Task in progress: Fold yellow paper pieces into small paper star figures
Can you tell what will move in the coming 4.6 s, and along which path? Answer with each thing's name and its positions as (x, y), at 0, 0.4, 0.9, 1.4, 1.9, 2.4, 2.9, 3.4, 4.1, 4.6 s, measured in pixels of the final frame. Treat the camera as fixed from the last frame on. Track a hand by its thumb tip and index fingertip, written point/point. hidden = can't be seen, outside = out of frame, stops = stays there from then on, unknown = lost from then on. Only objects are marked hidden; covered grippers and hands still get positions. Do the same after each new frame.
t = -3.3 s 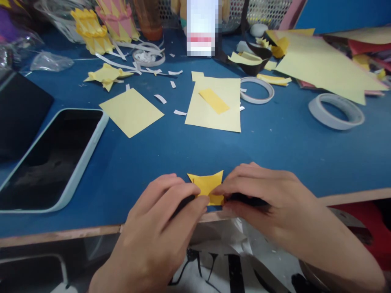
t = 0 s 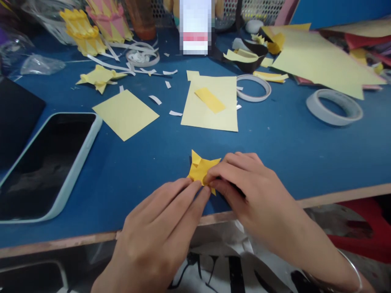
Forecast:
golden yellow paper star: (203, 171) (202, 171) (203, 171) (209, 180) (208, 178) (208, 178) (205, 173) stops
left hand: (196, 207)/(209, 191) (194, 207)/(206, 190) (196, 202)/(214, 188) (193, 203)/(204, 192) (200, 211)/(211, 197) (201, 211)/(212, 199) (200, 207)/(211, 195) (203, 207)/(215, 191) (198, 205)/(211, 192) (198, 205)/(209, 192)
right hand: (218, 176)/(210, 189) (213, 177)/(218, 189) (224, 169)/(203, 171) (226, 189)/(214, 191) (226, 182)/(223, 199) (222, 185)/(216, 190) (219, 180)/(217, 190) (214, 174)/(217, 184) (216, 174)/(222, 185) (216, 172)/(221, 184)

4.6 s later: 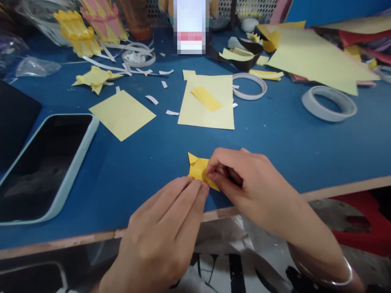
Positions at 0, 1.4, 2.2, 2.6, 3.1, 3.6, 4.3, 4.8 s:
left hand: (195, 203)/(206, 190) (191, 198)/(202, 187) (190, 198)/(199, 185) (190, 201)/(199, 188) (190, 200)/(197, 192) (191, 199)/(198, 188) (202, 188)/(211, 184) (203, 190)/(216, 184)
right hand: (214, 170)/(218, 181) (213, 174)/(213, 186) (227, 181)/(219, 186) (220, 185)/(211, 190) (219, 185)/(211, 195) (227, 189)/(209, 192) (228, 193)/(209, 181) (224, 190)/(213, 182)

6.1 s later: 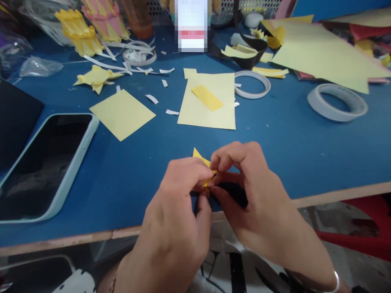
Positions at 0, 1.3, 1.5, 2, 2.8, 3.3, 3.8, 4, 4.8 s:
left hand: (207, 190)/(215, 173) (201, 192)/(214, 182) (200, 189)/(206, 177) (202, 194)/(199, 172) (202, 189)/(210, 169) (203, 192)/(214, 174) (205, 219)/(219, 222) (209, 220)/(213, 228) (211, 221)/(207, 240)
right hand: (224, 190)/(215, 179) (220, 191)/(210, 182) (221, 187)/(216, 184) (221, 197)/(215, 199) (216, 190)/(203, 200) (221, 188)/(209, 188) (227, 196)/(224, 196) (234, 191)/(225, 190) (212, 221)/(224, 234)

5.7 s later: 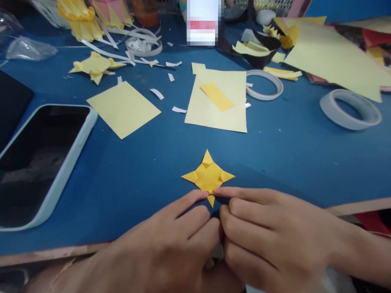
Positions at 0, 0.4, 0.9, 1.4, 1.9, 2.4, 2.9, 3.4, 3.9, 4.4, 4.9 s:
golden yellow paper star: (208, 176) (208, 176) (208, 176) (209, 175) (205, 182) stops
left hand: (216, 245)/(212, 268) (209, 249)/(209, 265) (222, 241)/(215, 252) (222, 257)/(218, 255) (234, 250)/(232, 251) (233, 251)/(236, 243) (233, 256)/(237, 246) (232, 251)/(235, 246) (234, 253)/(237, 253) (230, 253)/(234, 256) (233, 251)/(229, 267)
right hand: (224, 256)/(242, 265) (217, 253)/(243, 264) (224, 243)/(238, 256) (232, 167)/(224, 181) (225, 195)/(225, 208) (223, 200)/(231, 215) (224, 198)/(232, 217) (233, 201)/(235, 213) (227, 203)/(231, 215) (231, 205)/(235, 216) (227, 200)/(235, 215)

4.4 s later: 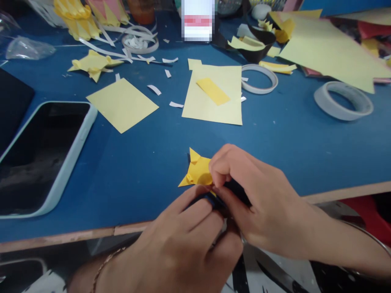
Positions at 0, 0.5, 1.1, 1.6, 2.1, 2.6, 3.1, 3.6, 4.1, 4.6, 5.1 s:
left hand: (225, 232)/(230, 238) (228, 230)/(225, 247) (221, 218)/(224, 239) (224, 219)/(216, 245) (223, 214)/(223, 238) (228, 223)/(233, 226) (229, 230)/(234, 235) (225, 222)/(226, 234) (221, 212)/(229, 217) (223, 228)/(225, 234) (220, 228)/(228, 245)
right hand: (226, 191)/(229, 197) (223, 186)/(228, 196) (223, 190)/(225, 199) (238, 189)/(237, 204) (232, 194)/(233, 215) (236, 192)/(238, 200) (232, 194)/(236, 203) (231, 190)/(234, 204) (234, 197)/(219, 213) (233, 185)/(236, 197) (219, 217)/(242, 226)

